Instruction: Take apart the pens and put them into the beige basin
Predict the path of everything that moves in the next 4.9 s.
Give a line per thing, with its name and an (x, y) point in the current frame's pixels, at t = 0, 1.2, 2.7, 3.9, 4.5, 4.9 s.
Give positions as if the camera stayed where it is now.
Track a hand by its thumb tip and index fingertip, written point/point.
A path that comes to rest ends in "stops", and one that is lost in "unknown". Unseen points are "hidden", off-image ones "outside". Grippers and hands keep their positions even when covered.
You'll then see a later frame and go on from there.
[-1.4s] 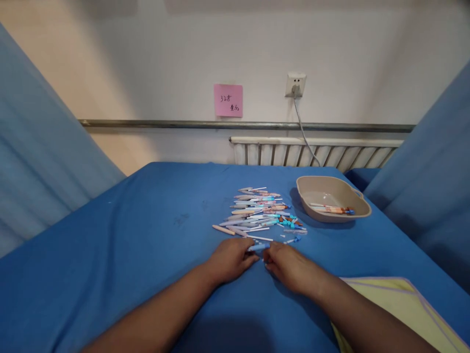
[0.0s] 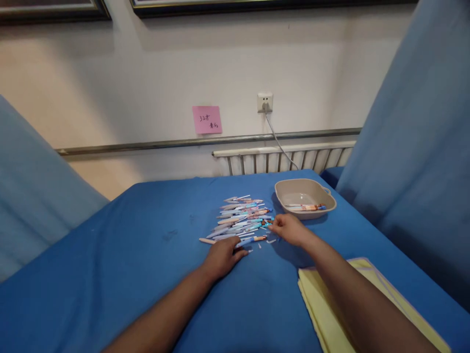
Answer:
pale pen with blue top: (241, 244) (245, 233) (247, 232) (249, 236) (244, 252) (243, 256)
left hand: (246, 253)/(241, 252) (253, 235)/(249, 241) (250, 231)/(249, 243) (253, 237)/(252, 244) (251, 240)/(257, 250) (253, 243)/(256, 249)
right hand: (270, 228)/(274, 233) (275, 240)/(272, 234) (267, 223)/(268, 226) (261, 226)/(262, 222) (261, 231)/(266, 234) (261, 230)/(266, 234)

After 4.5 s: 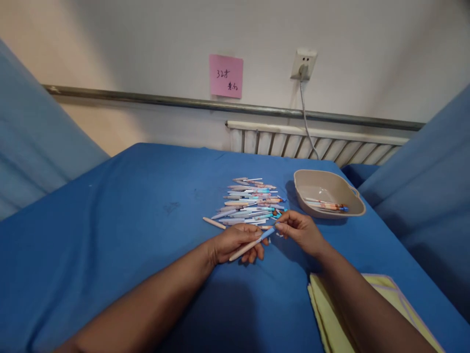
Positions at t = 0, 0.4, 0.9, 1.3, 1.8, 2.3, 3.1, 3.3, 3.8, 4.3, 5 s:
left hand: (263, 234)/(266, 244) (265, 238)/(265, 242) (262, 228)/(259, 233) (261, 228)/(258, 233) (262, 228)/(258, 232) (263, 230)/(261, 233) (262, 233)/(266, 239) (261, 233)/(263, 236) (262, 229)/(262, 232) (264, 233)/(263, 234) (265, 234)/(264, 235)
right hand: (275, 226)/(278, 228) (276, 225)/(279, 228) (287, 234)/(283, 232) (282, 232)/(280, 233) (283, 227)/(278, 226) (276, 219)/(277, 220) (271, 225)/(269, 231) (278, 219)/(271, 222) (290, 222)/(296, 224) (285, 220)/(283, 222) (280, 218)/(273, 220)

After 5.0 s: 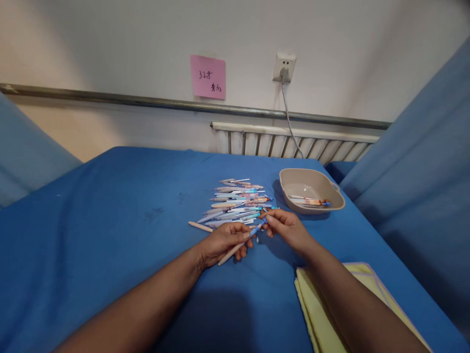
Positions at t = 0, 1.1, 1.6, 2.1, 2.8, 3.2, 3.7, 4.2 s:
right hand: (266, 218)/(261, 220) (268, 216)/(266, 220) (258, 222)/(257, 224) (261, 220)/(261, 223) (263, 223)/(261, 229) (261, 226)/(261, 230) (259, 227)/(260, 230) (267, 218)/(266, 215)

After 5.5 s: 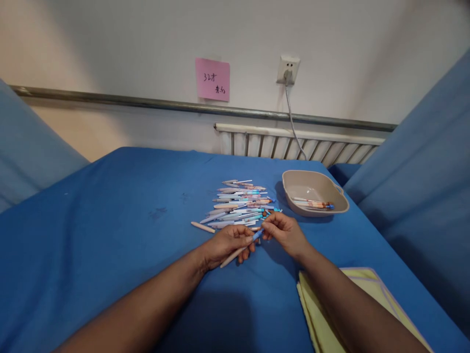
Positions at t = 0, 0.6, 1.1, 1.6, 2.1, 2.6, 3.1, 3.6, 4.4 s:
pale pen with blue top: (242, 249) (245, 244) (260, 207) (322, 168) (314, 189) (312, 204) stops
pale pink pen barrel with refill: (203, 227) (203, 227) (203, 227) (203, 227) (203, 227) (203, 227) (203, 227) (205, 228) (218, 236)
left hand: (255, 239)/(254, 242) (253, 235)/(254, 239) (267, 195)/(265, 198) (330, 169)/(320, 172) (313, 192)/(311, 191) (312, 186)/(312, 187) (208, 213)/(209, 208) (199, 226)/(202, 222) (222, 239)/(218, 241)
right hand: (262, 224)/(265, 228) (254, 238)/(256, 226) (258, 233)/(259, 260) (242, 238)/(252, 256) (242, 238)/(254, 252) (247, 231)/(255, 252) (277, 208)/(275, 227) (270, 210)/(270, 222) (252, 231)/(248, 230)

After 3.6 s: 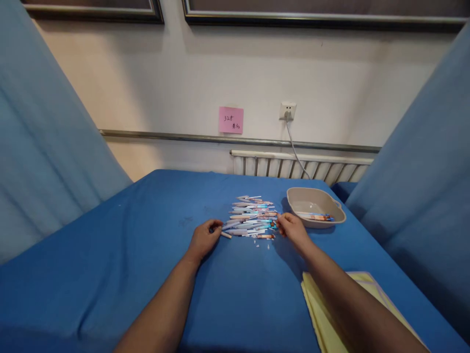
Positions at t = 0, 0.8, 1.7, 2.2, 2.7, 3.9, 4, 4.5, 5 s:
pale pink pen barrel with refill: (224, 234) (235, 241) (233, 233) (237, 234) (232, 228) (234, 231) (234, 229) (236, 231) (239, 230)
left hand: (221, 229)/(223, 226) (239, 239)/(235, 241) (236, 238)/(241, 236) (242, 237)/(245, 237) (241, 232)/(241, 236) (243, 239)/(241, 241) (245, 239)/(241, 240) (248, 242)/(245, 241) (250, 240)/(247, 238)
right hand: (276, 215)/(278, 226) (263, 234)/(260, 234) (257, 239)/(258, 239) (261, 242)/(258, 242) (263, 241)/(259, 241) (262, 240)/(261, 243) (262, 240)/(261, 242) (261, 240)/(260, 242) (260, 243)/(252, 239)

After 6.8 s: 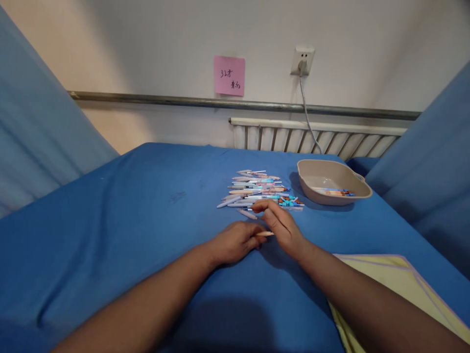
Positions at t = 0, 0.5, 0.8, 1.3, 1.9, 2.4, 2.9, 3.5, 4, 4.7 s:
pale pink pen barrel with refill: (263, 233) (242, 201) (230, 189) (245, 201) (248, 212) (247, 217) (254, 219) (249, 213) (245, 209) (245, 210)
peach patterned pen top: hidden (288, 219) (286, 218) (284, 216) (275, 204) (270, 208) (272, 211) (295, 188) (287, 197) (302, 196)
left hand: (267, 239)/(270, 245) (250, 206)/(252, 207) (239, 194)/(241, 195) (250, 206)/(253, 210) (252, 211)/(256, 217) (251, 209)/(251, 225) (255, 220)/(258, 222) (252, 213)/(254, 216) (250, 208)/(251, 212) (251, 209)/(252, 212)
right hand: (265, 211)/(253, 210) (279, 197)/(274, 195) (260, 225)/(245, 221) (283, 218)/(287, 215) (278, 199)/(278, 209) (270, 209)/(269, 211) (271, 212)/(269, 213) (297, 185)/(297, 194) (286, 196)/(289, 198) (299, 186)/(299, 187)

